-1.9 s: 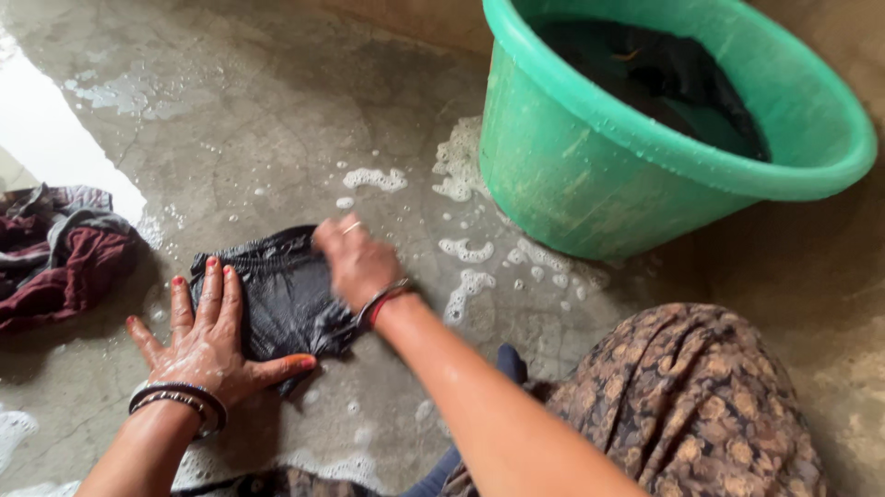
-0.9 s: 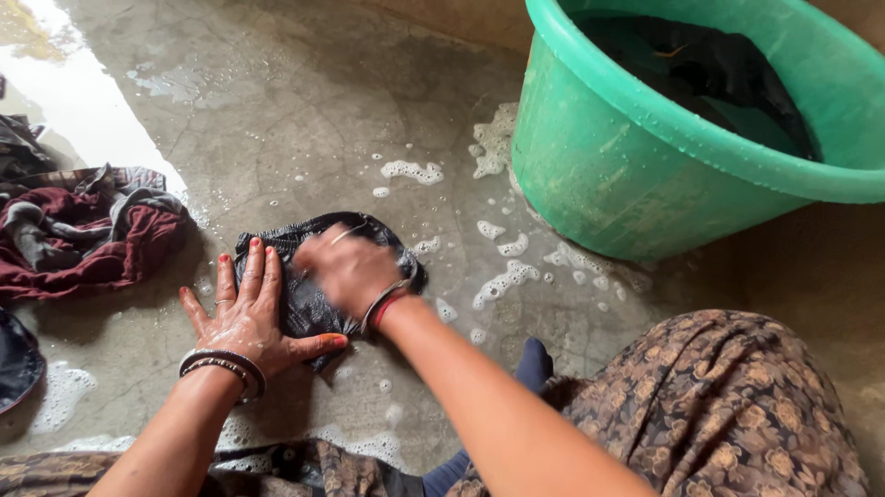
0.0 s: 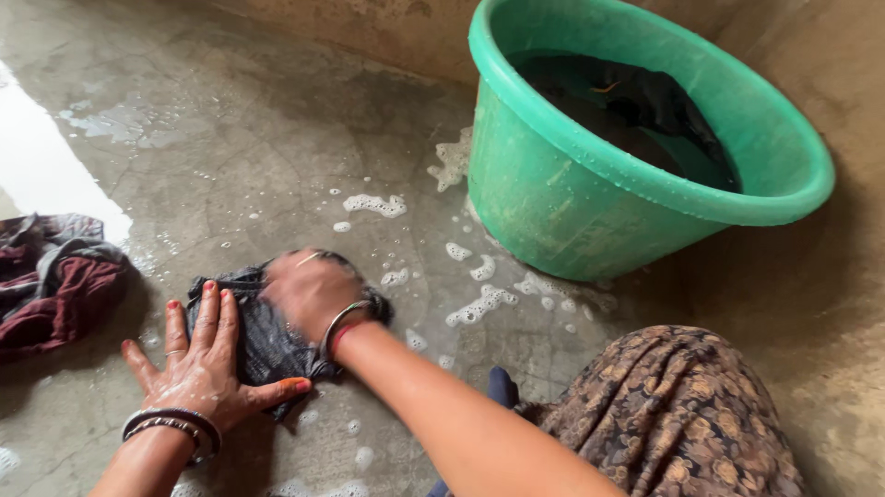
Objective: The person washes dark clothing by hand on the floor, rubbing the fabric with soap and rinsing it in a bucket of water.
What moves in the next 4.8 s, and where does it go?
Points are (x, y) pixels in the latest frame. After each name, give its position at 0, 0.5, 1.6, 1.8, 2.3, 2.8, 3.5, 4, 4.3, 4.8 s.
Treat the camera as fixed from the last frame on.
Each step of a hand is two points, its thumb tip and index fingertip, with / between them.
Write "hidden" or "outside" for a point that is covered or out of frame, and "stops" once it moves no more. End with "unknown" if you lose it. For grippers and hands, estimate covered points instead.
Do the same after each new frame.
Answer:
dark grey underwear: (274, 331) (274, 334) (287, 316) (289, 300) (279, 321) (292, 316) (258, 337) (175, 372) (85, 388) (182, 341)
left hand: (304, 391)/(223, 292) (306, 389)/(222, 287) (302, 380)/(226, 284) (300, 381)/(222, 282) (303, 383)/(226, 280) (307, 384)/(230, 283) (180, 342)/(244, 318) (182, 388)/(170, 332) (91, 360)/(146, 329) (113, 326)/(207, 310)
right hand: (262, 291)/(273, 282) (285, 280)/(272, 274) (341, 259)/(328, 249) (296, 330)/(258, 333) (302, 275)/(287, 267) (331, 225)/(349, 222) (185, 364)/(205, 354) (178, 282)/(206, 255) (96, 368)/(71, 342) (184, 265)/(188, 271)

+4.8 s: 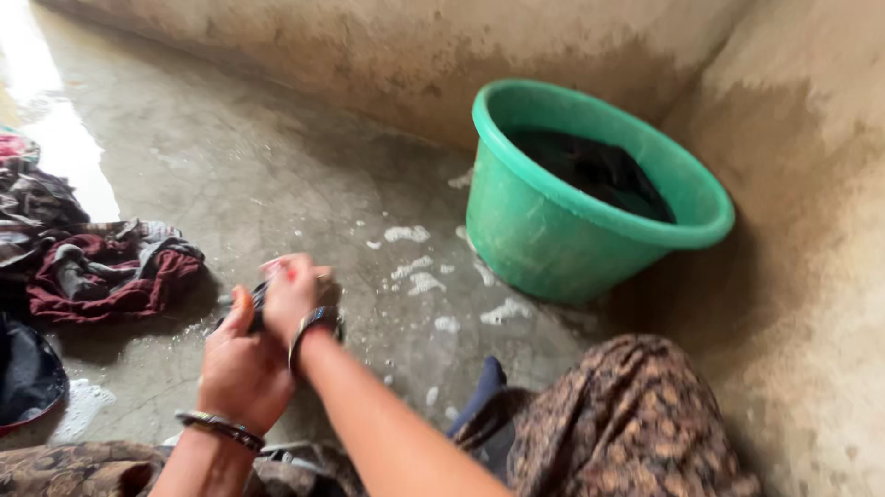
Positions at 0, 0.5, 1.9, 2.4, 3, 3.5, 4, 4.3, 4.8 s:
dark grey underwear: (265, 306) (275, 300) (312, 309) (317, 314) (224, 336) (304, 331) (284, 337) (282, 339) (278, 307)
left hand: (232, 287)/(289, 282) (245, 313)/(272, 300) (303, 282)/(319, 288) (311, 277)/(313, 279) (233, 279)/(256, 287) (289, 317)/(311, 311) (270, 309)/(304, 300) (240, 308)/(292, 298) (262, 293)/(292, 297)
right hand: (270, 257)/(268, 263) (313, 265)/(302, 281) (306, 288)/(283, 304) (295, 295)/(273, 303) (246, 314)/(245, 326) (330, 260)/(332, 272) (301, 258)/(300, 254) (276, 288)/(275, 287) (290, 265)/(297, 275)

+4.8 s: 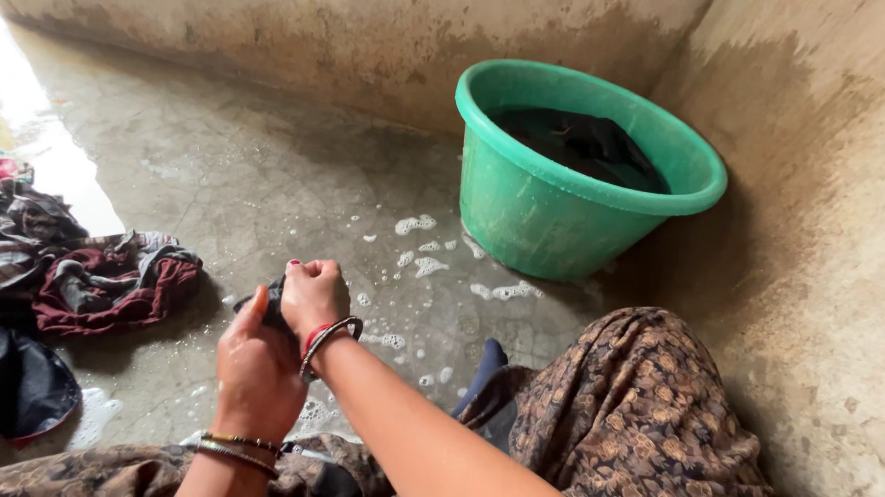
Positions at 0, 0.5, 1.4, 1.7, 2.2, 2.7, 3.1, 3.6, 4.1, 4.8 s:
dark grey underwear: (272, 306) (286, 329) (293, 322) (293, 359) (290, 350) (337, 308) (318, 302) (325, 324) (308, 314) (337, 323)
left hand: (256, 294)/(285, 295) (272, 308)/(310, 321) (299, 323)/(294, 299) (229, 305)/(253, 330) (221, 293)/(260, 322) (274, 302)/(301, 298) (305, 303)/(324, 291) (317, 310)/(331, 317) (314, 304)/(323, 300) (291, 305)/(313, 298)
right hand: (281, 264)/(290, 274) (305, 308)/(298, 330) (294, 309)/(272, 329) (304, 303)/(292, 319) (303, 305)/(278, 309) (292, 288)/(293, 308) (343, 277)/(326, 289) (322, 309)/(300, 323) (325, 309)/(294, 316) (296, 293)/(287, 296)

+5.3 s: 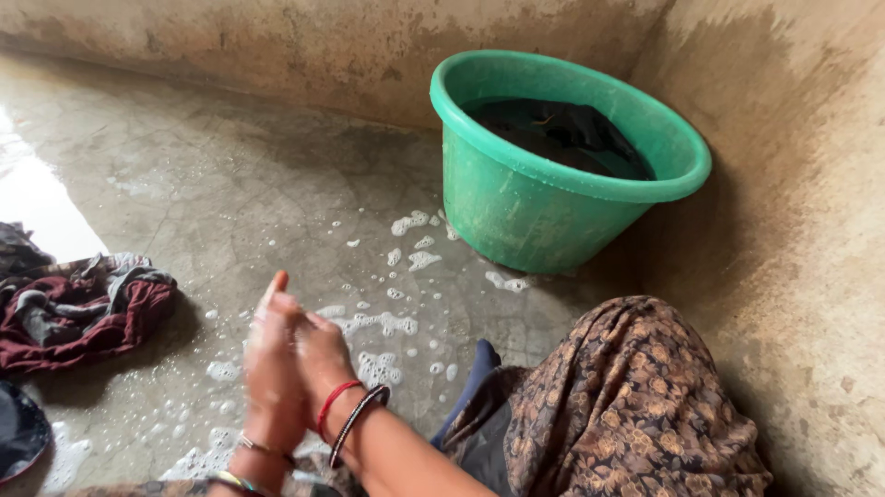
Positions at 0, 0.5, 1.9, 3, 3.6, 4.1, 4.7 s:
dark grey underwear: (308, 344) (296, 360) (252, 366) (304, 333) (309, 320) (129, 323) hidden
left hand: (286, 305)/(286, 279) (258, 305)/(278, 316) (224, 320)/(236, 322) (280, 325)/(298, 320) (287, 307)/(314, 307) (62, 263)/(106, 283) (274, 165)/(272, 177)
right hand: (292, 305)/(273, 318) (271, 329)/(262, 341) (262, 340)/(246, 352) (302, 316)/(272, 328) (330, 298)/(306, 307) (168, 329)/(148, 332) (271, 186)/(256, 188)

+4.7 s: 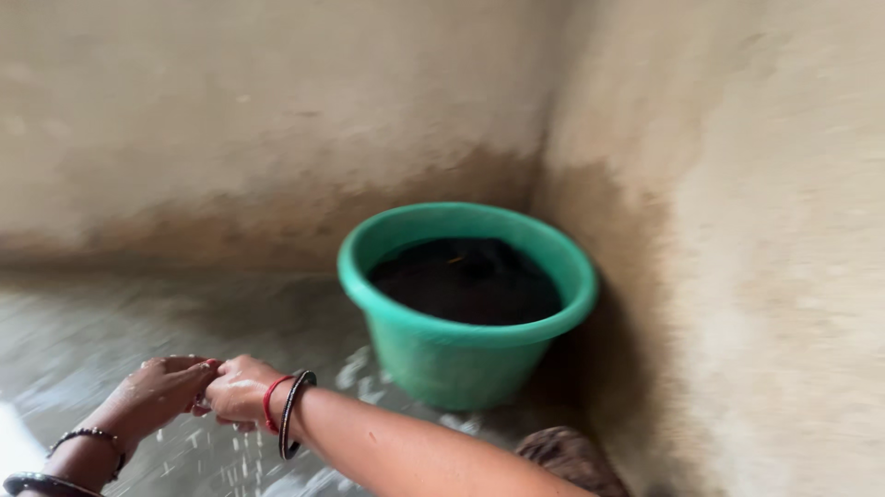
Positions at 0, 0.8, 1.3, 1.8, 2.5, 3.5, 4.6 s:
maroon underwear: hidden (433, 328) (428, 356) (419, 278) (225, 265) (210, 462) outside
left hand: (211, 365)/(213, 372) (426, 347)/(417, 299) (412, 368)/(410, 353) (429, 299)/(413, 284) (178, 239)/(176, 242) (112, 453)/(121, 452) outside
right hand: (204, 394)/(192, 398) (451, 343)/(443, 319) (443, 337)/(446, 333) (422, 241)/(417, 265) (257, 209)/(279, 223) (282, 395)/(290, 389) outside

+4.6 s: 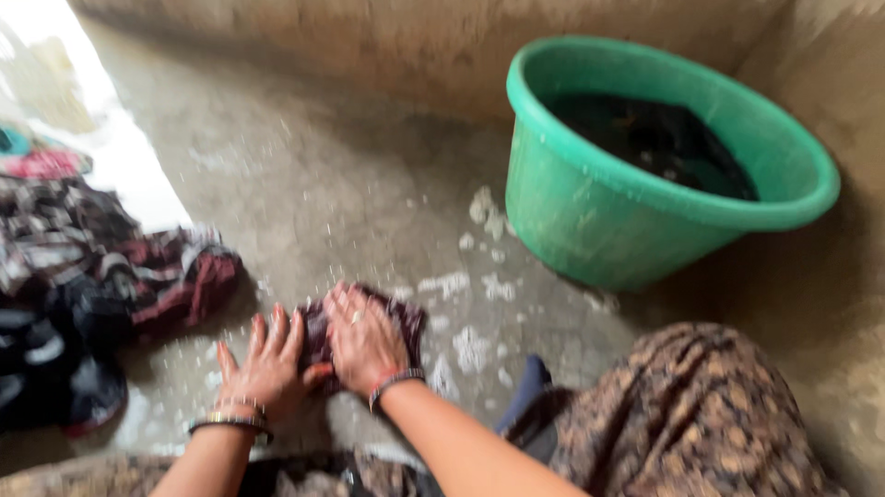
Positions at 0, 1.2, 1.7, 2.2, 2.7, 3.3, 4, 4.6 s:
maroon underwear: (362, 331) (371, 349) (368, 348) (371, 357) (366, 369) (377, 370) (324, 396) hidden
maroon and grey clothes bundle: (177, 279) (177, 279) (177, 279) (177, 279) (177, 279) (177, 279) (148, 277) outside
left hand: (325, 368)/(294, 316) (328, 369)/(320, 360) (315, 369)/(315, 360) (312, 371)/(313, 364) (315, 378)/(319, 363) (333, 377)/(338, 376) (151, 304)/(149, 253) outside
right hand: (333, 334)/(330, 298) (374, 332)/(352, 323) (361, 366)/(331, 357) (383, 361)/(363, 354) (364, 366)/(349, 357) (368, 362)/(362, 346) (164, 284)/(163, 254) outside

